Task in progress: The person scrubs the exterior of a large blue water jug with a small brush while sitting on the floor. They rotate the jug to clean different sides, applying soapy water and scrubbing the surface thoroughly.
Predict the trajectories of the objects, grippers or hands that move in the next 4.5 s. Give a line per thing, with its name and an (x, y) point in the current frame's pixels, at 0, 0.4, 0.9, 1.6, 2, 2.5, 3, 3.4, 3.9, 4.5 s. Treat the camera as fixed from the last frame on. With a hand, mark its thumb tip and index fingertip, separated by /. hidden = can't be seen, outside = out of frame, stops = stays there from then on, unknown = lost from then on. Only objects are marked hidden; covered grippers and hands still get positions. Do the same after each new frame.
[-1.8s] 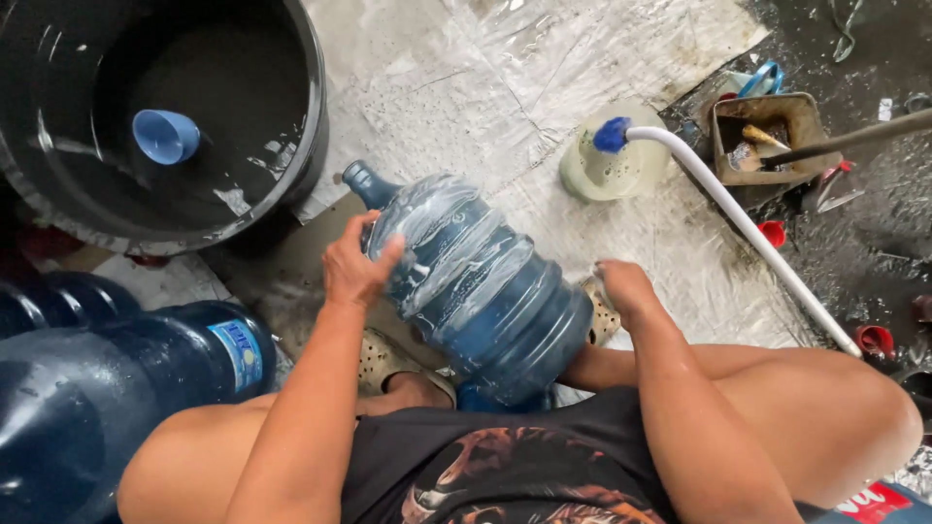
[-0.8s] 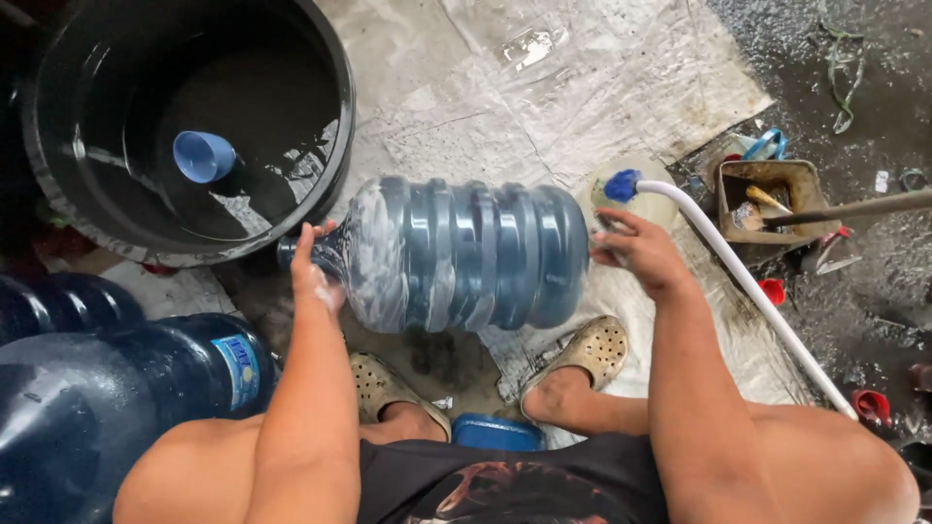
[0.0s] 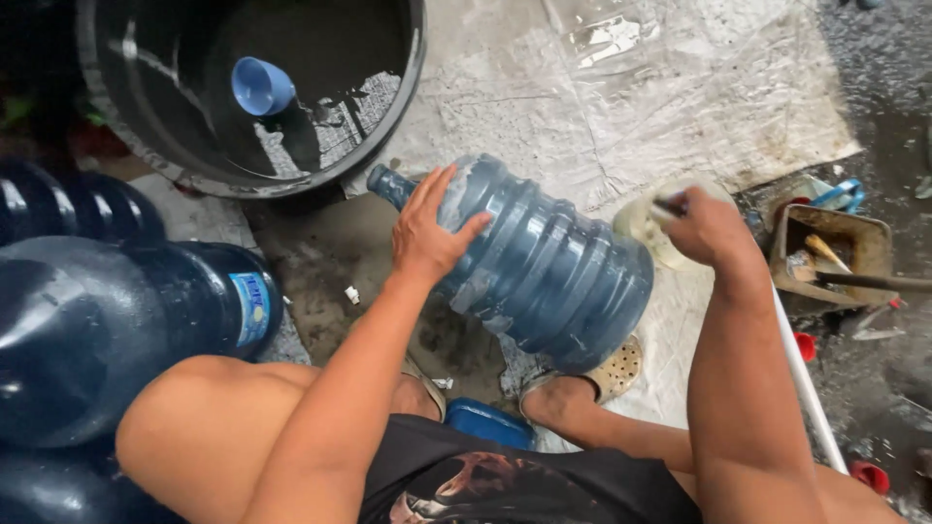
blue water jug with red label: (524, 262) (518, 246) (509, 261) (511, 259) (503, 267) (500, 267) (509, 267) stops
small dark scrub brush: (668, 205) (476, 267) (486, 249) (472, 272) (516, 254) (493, 313) (507, 290) (522, 238) (491, 187) (531, 164)
left hand: (490, 221)/(451, 168) (485, 211)/(461, 167) (481, 216)/(467, 171) (488, 216)/(472, 167) (487, 220)/(472, 173) (487, 223)/(474, 175) (495, 219)/(471, 171) (494, 261)/(436, 173) (481, 240)/(439, 184) (478, 242)/(440, 187)
right hand: (656, 225)/(658, 207) (476, 303)/(459, 274) (492, 277)/(467, 252) (474, 295)/(447, 272) (509, 278)/(493, 253) (492, 341)/(469, 314) (506, 312)/(482, 289) (521, 256)/(521, 226) (491, 210)/(476, 189) (533, 177)/(520, 162)

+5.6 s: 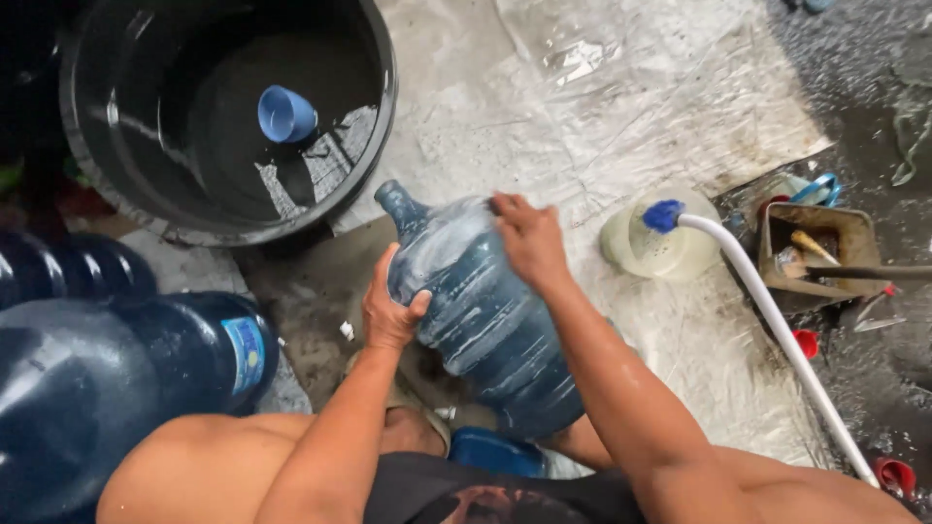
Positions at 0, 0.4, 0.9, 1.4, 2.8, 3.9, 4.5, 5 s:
blue water jug with red label: (492, 313) (493, 326) (501, 339) (510, 323) (528, 278) (520, 286) (526, 274) (514, 272)
small dark scrub brush: (501, 205) (513, 226) (512, 301) hidden (565, 332) (603, 262) (609, 277) (607, 269)
left hand: (432, 295)/(391, 245) (424, 324)/(389, 277) (484, 275)/(442, 226) (491, 267)/(446, 224) (550, 266)/(560, 239) (542, 267)/(549, 242) (561, 235)/(563, 216) (570, 232)/(569, 219)
right hand: (498, 220)/(490, 201) (510, 239)/(509, 219) (506, 324)/(492, 295) (472, 398)/(446, 373) (556, 350)/(542, 322) (602, 273)/(594, 251) (595, 298)/(592, 265) (597, 289)/(591, 260)

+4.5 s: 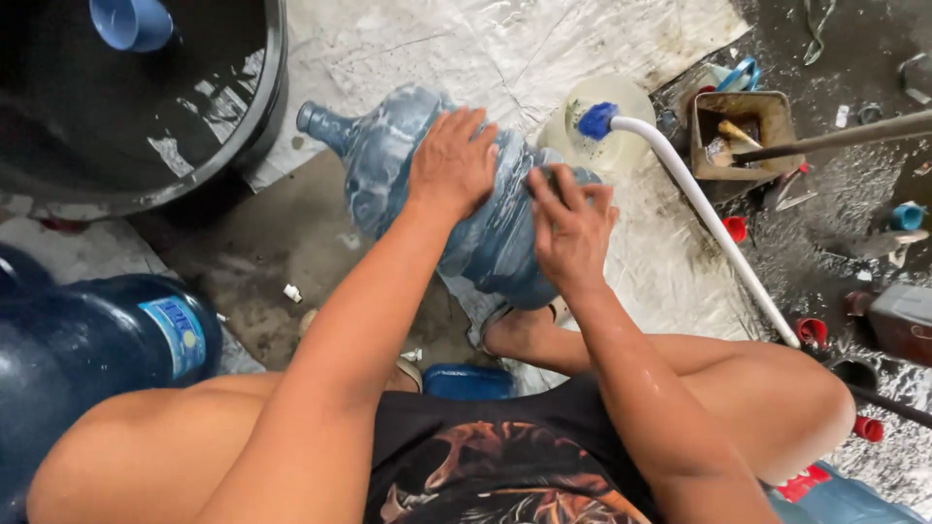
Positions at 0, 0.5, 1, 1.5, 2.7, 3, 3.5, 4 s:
blue water jug with red label: (466, 196) (453, 198) (451, 199) (441, 239) (444, 230) (430, 211) (440, 239) (445, 242)
small dark scrub brush: (548, 180) (545, 173) (518, 215) (531, 213) (590, 166) (590, 173) (446, 233) (421, 257)
left hand: (496, 149)/(495, 129) (505, 145)/(502, 133) (505, 149)/(503, 136) (451, 199)/(449, 168) (280, 223)/(255, 219) (269, 190)/(273, 225) (284, 221)/(263, 210) (292, 227)/(287, 230)
right hand: (536, 205)/(529, 170) (538, 196)/(527, 165) (523, 234)/(497, 212) (523, 237)/(512, 204) (588, 162)/(593, 151) (581, 168)/(591, 153) (438, 252)/(424, 231) (419, 274)/(394, 263)

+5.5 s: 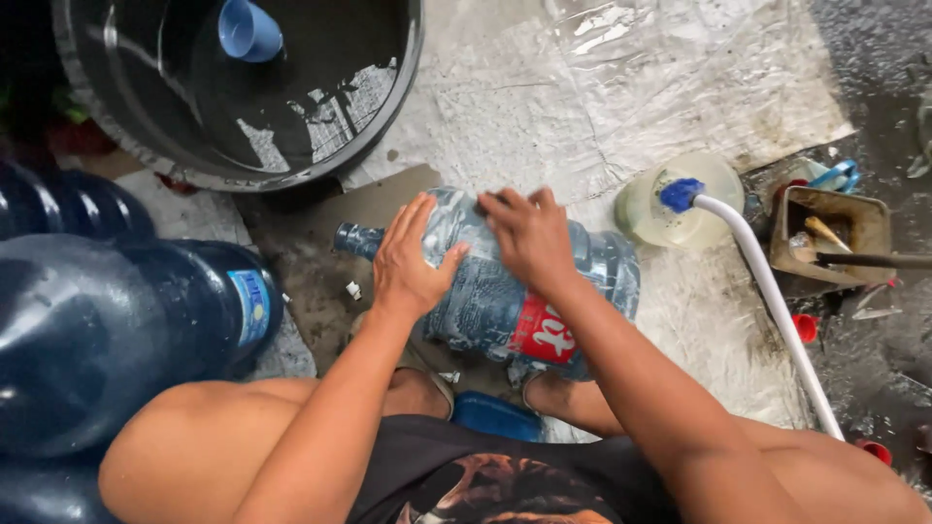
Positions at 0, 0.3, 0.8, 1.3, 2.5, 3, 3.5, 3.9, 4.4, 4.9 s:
blue water jug with red label: (510, 284) (509, 283) (500, 281) (508, 284) (510, 248) (497, 253) (477, 263) (473, 263) (465, 254) (491, 228)
small dark scrub brush: (492, 204) (521, 197) (572, 220) (617, 236) (652, 201) (604, 217) (584, 221) (591, 278) (598, 235) (596, 237)
left hand: (467, 249)/(431, 202) (467, 248)/(437, 199) (466, 238)/(446, 194) (459, 244)/(436, 202) (512, 320)/(469, 232) (535, 337)/(494, 233) (553, 347)/(551, 233) (547, 340)/(554, 228) (548, 268)/(508, 181) (534, 254)/(520, 154)
right hand: (491, 222)/(477, 201) (525, 204)/(520, 193) (575, 232)/(568, 216) (617, 251)/(617, 229) (644, 212)/(646, 202) (603, 233)/(600, 199) (589, 228)/(578, 208) (584, 296)/(576, 266) (583, 247)/(595, 221) (580, 243)/(598, 223)

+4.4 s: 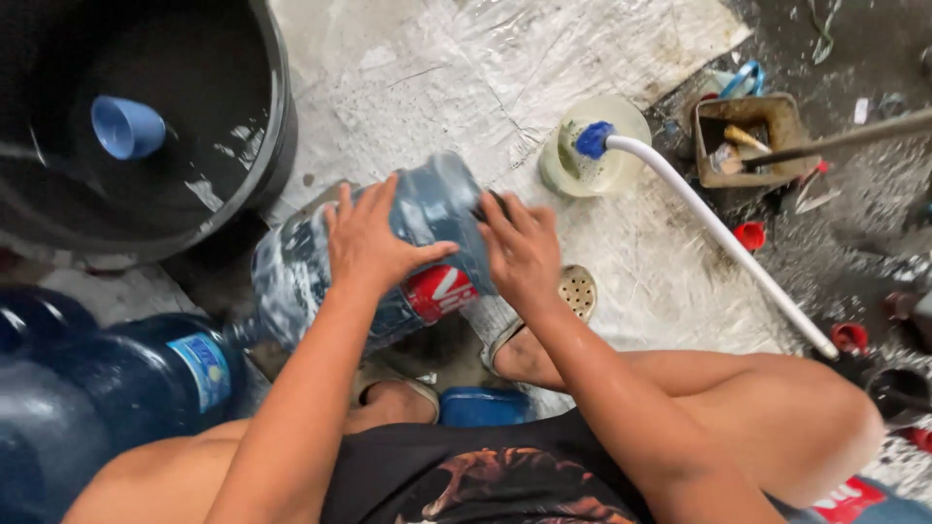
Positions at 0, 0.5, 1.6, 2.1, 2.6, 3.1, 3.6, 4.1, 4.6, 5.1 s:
blue water jug with red label: (371, 262) (386, 230) (361, 237) (358, 224) (377, 232) (378, 235) (378, 235) (387, 250) (403, 229) (394, 231)
small dark scrub brush: (491, 208) (492, 211) (385, 117) (401, 117) (431, 133) (467, 175) (486, 186) (434, 174) (471, 162) (474, 179)
left hand: (456, 253)/(396, 178) (442, 243)/(393, 149) (435, 237)/(372, 140) (432, 232)/(369, 136) (435, 236)/(378, 139) (421, 223)/(365, 136) (432, 242)/(378, 144) (462, 280)/(400, 182) (484, 297)/(425, 200) (483, 296)/(424, 213)
right hand: (481, 223)/(482, 195) (480, 220)/(488, 197) (391, 133)/(363, 119) (407, 134)/(380, 116) (422, 145)/(422, 121) (454, 188)/(466, 165) (480, 195)/(485, 170) (435, 189)/(414, 172) (478, 178)/(453, 160) (481, 201)/(462, 182)

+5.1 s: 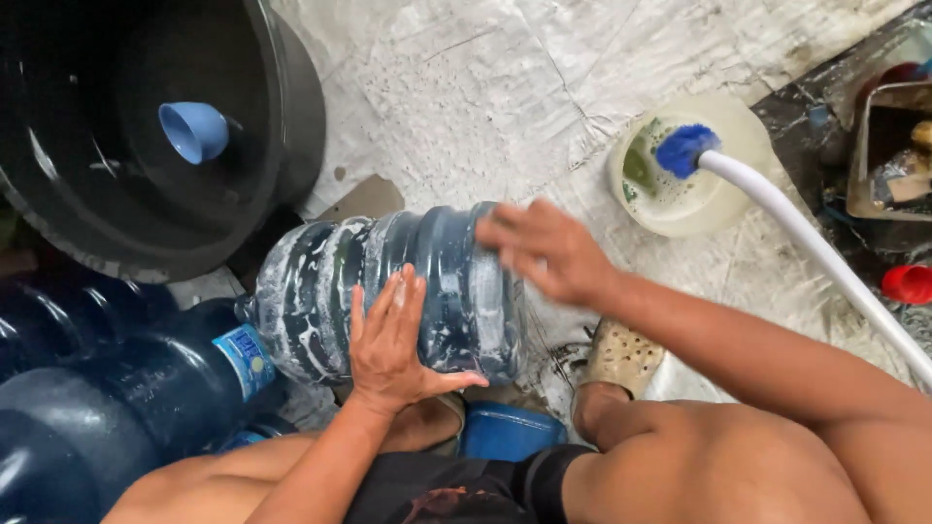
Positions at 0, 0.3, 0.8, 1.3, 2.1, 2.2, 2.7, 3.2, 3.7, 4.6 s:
blue water jug with red label: (387, 298) (381, 311) (379, 310) (383, 305) (389, 314) (390, 314) (388, 313) (415, 264) (406, 281) (419, 291)
small dark scrub brush: (492, 230) (487, 217) (464, 323) (472, 307) (484, 292) (522, 217) (538, 255) (547, 175) (518, 331) (514, 203)
left hand: (492, 375)/(422, 279) (489, 384)/(420, 295) (465, 362)/(423, 298) (466, 363)/(424, 297) (468, 387)/(423, 322) (468, 381)/(423, 316) (274, 308)/(260, 298) (307, 301)/(282, 301) (515, 330)/(464, 225) (530, 353)/(466, 239)
right hand: (500, 259)/(476, 234) (494, 231)/(470, 214) (463, 348)/(440, 335) (475, 325)/(446, 318) (497, 306)/(465, 292) (520, 219)/(509, 201) (526, 242)/(532, 238) (529, 188)/(532, 139) (527, 348)/(496, 313) (510, 228)/(489, 196)

